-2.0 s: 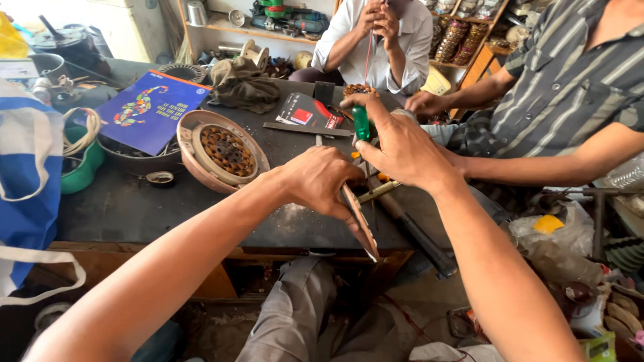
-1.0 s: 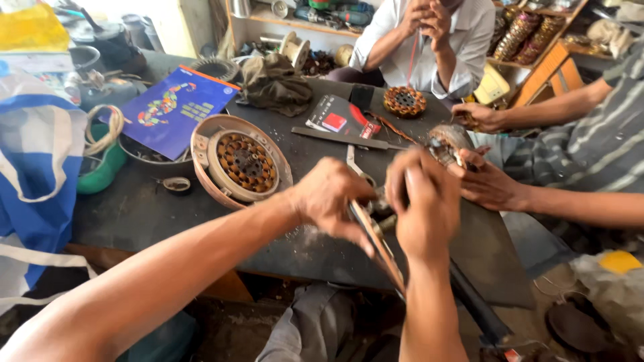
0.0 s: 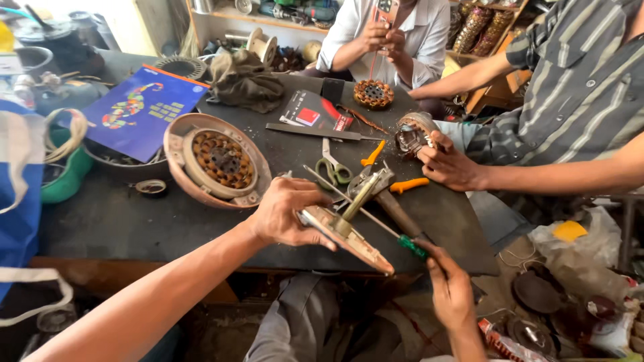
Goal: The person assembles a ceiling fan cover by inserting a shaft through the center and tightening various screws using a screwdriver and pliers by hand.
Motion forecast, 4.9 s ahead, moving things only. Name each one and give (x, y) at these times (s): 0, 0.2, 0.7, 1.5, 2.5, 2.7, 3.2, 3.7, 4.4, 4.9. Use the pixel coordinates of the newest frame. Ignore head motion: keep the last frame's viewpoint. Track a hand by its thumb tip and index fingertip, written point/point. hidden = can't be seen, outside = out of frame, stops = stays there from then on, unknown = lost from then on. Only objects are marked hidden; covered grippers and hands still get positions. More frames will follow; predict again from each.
round pink fan cover plate: (348, 239) (340, 241) (309, 258) outside (258, 357) outside outside (244, 333) (235, 318) (278, 256)
green-handled screwdriver: (382, 225) (379, 226) (368, 263) (326, 360) (332, 339) (313, 349) outside outside outside (242, 288)
metal fan shaft: (360, 199) (353, 203) (333, 231) outside outside outside outside (265, 337) (264, 333) (290, 240)
left hand: (333, 253)/(329, 203) (322, 256)/(319, 207) (277, 242)/(280, 214) outside/(226, 304) outside/(252, 300) outside/(264, 314) outside/(222, 324) (239, 357)/(225, 288) (235, 343)/(199, 268) (277, 278)/(239, 209)
right hand: (428, 257)/(419, 242) (429, 261)/(419, 239) (399, 294)/(389, 267) outside/(366, 353) (359, 297)/(367, 287) (322, 283)/(326, 267) outside outside outside (185, 348)/(164, 320)

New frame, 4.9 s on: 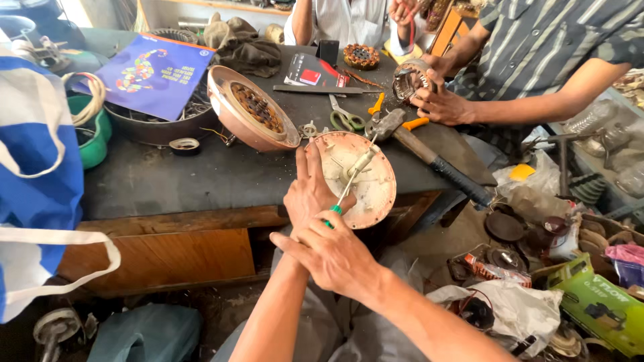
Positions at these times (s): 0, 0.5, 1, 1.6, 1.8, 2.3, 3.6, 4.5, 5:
round pink fan cover plate: (350, 180) (352, 180) (351, 179) (348, 178) (349, 178) (356, 172) (350, 172) (340, 165) (347, 165)
green-handled screwdriver: (344, 194) (373, 192) (380, 178) (365, 158) (355, 155) (369, 164) (389, 170) (366, 156) (368, 152)
metal fan shaft: (360, 164) (360, 162) (360, 163) (359, 164) (358, 167) (370, 168) (359, 154) stops
left hand: (350, 200)/(310, 143) (350, 198)/(307, 139) (351, 194)/(305, 148) (350, 194)/(306, 149) (353, 192)/(308, 147) (356, 194)/(327, 164) (353, 185)/(311, 144) (352, 179)/(303, 139) (355, 180)/(304, 142)
right hand: (302, 252)/(277, 233) (392, 250)/(374, 236) (441, 190)/(433, 183) (377, 103)/(376, 105) (329, 104)/(332, 105) (271, 157)/(271, 146) (442, 179)/(442, 168) (388, 121)/(394, 112) (389, 114)/(394, 109)

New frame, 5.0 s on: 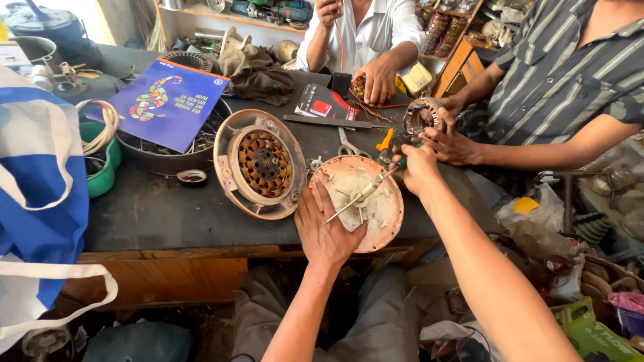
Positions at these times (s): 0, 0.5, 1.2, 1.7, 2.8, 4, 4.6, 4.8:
round pink fan cover plate: (357, 204) (362, 197) (371, 186) (364, 195) stops
green-handled screwdriver: (377, 182) (356, 165) (362, 187) (367, 209) (385, 181) (310, 229) (416, 203) (387, 175)
left hand: (364, 219)/(315, 178) (369, 213)/(317, 177) (364, 218)/(324, 186) (373, 212)/(320, 173) (371, 214)/(320, 174) (335, 218)/(318, 212) (375, 219)/(319, 179) (374, 218)/(319, 178)
right hand: (401, 146)/(406, 141) (334, 128)/(333, 118) (295, 185)/(281, 166) (362, 270)/(356, 262) (426, 158)/(431, 152) (322, 228)/(312, 219) (435, 218)/(432, 210) (420, 159)/(423, 139)

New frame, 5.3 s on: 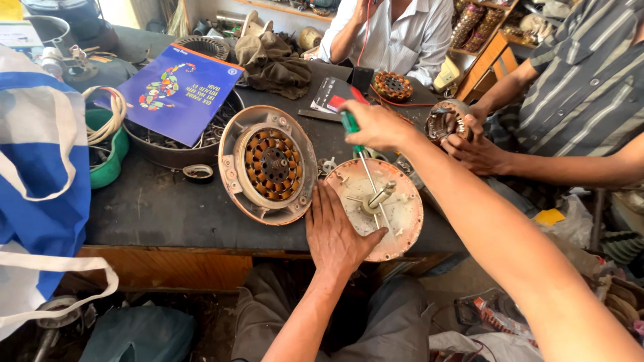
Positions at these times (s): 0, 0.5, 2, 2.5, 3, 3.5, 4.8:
green-handled screwdriver: (364, 166) (361, 222) (389, 177) (350, 179) (314, 240) (413, 228) (417, 209)
metal fan shaft: (381, 196) (384, 196) (379, 188) (384, 197) (382, 189) (384, 192) (394, 190)
left hand: (382, 231)/(323, 182) (361, 213)/(326, 177) (366, 221)/(330, 177) (368, 224)/(328, 178) (327, 225)/(312, 221) (367, 220)/(329, 180) (379, 229)/(327, 175)
right hand: (348, 142)/(343, 106) (351, 270)/(338, 263) (415, 137)/(411, 130) (322, 162)/(306, 140) (322, 245)/(308, 228) (461, 286)/(437, 265) (385, 199)/(403, 196)

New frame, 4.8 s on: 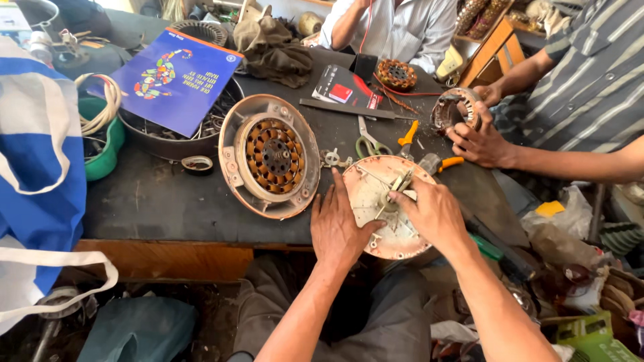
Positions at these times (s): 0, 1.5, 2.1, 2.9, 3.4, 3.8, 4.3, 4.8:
round pink fan cover plate: (387, 206) (391, 208) (392, 214) (391, 202) (394, 204) (397, 208) (394, 189) (383, 187)
green-handled screwdriver: (423, 206) (400, 149) (318, 164) (378, 258) (413, 266) (454, 231) (440, 157) (414, 153)
metal fan shaft: (399, 186) (401, 199) (399, 208) (394, 188) (392, 197) (401, 202) (402, 182) (401, 186)
left hand: (383, 226)/(330, 170) (382, 229)/(337, 173) (383, 231)/(343, 185) (394, 223)/(339, 171) (376, 214)/(346, 164) (379, 217)/(348, 159) (377, 208)/(341, 157) (377, 205)/(346, 151)
right hand: (390, 195)/(407, 192) (405, 124)/(387, 117) (323, 167)/(289, 136) (355, 352)/(360, 305) (411, 310)/(414, 301) (484, 257)/(491, 240) (473, 135)/(474, 125) (425, 106)/(430, 92)

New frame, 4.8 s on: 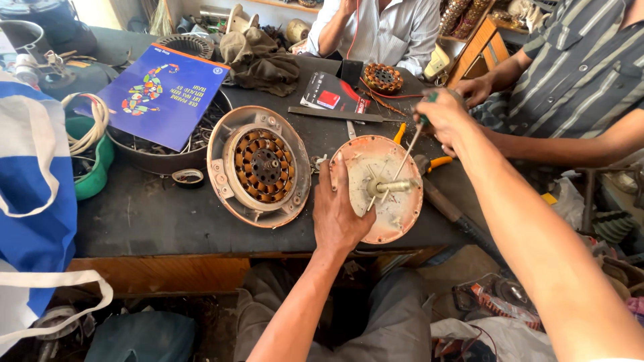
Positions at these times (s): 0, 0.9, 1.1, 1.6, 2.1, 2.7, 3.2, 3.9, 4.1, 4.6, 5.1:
round pink fan cover plate: (376, 189) (388, 210) (389, 213) (388, 211) (386, 212) (375, 212) (377, 208) (380, 209) (384, 214) (390, 223) (390, 222)
green-handled screwdriver: (408, 153) (380, 270) (398, 282) (441, 319) (429, 315) (448, 185) (413, 159) (388, 150) (374, 153) (417, 122) (416, 106)
metal fan shaft: (393, 187) (404, 252) (415, 254) (418, 244) (414, 241) (437, 139) (400, 131) (401, 138) (410, 128) (463, 73) (438, 43)
left hand: (371, 207)/(337, 154) (359, 198)/(333, 154) (360, 197)/(336, 155) (360, 198)/(337, 157) (360, 198)/(336, 158) (349, 200)/(319, 161) (347, 196)/(322, 163) (347, 195)/(327, 163) (355, 201)/(334, 161) (359, 202)/(344, 162) (361, 199)/(346, 165)
right hand: (416, 106)/(420, 92) (328, 336)/(305, 328) outside/(345, 349) (424, 288)/(416, 267) (420, 266)/(408, 252) (439, 160)/(429, 150) (407, 146)/(396, 140) (404, 149)/(402, 129) (410, 140)/(412, 115) (464, 89)/(472, 46) (443, 59)/outside

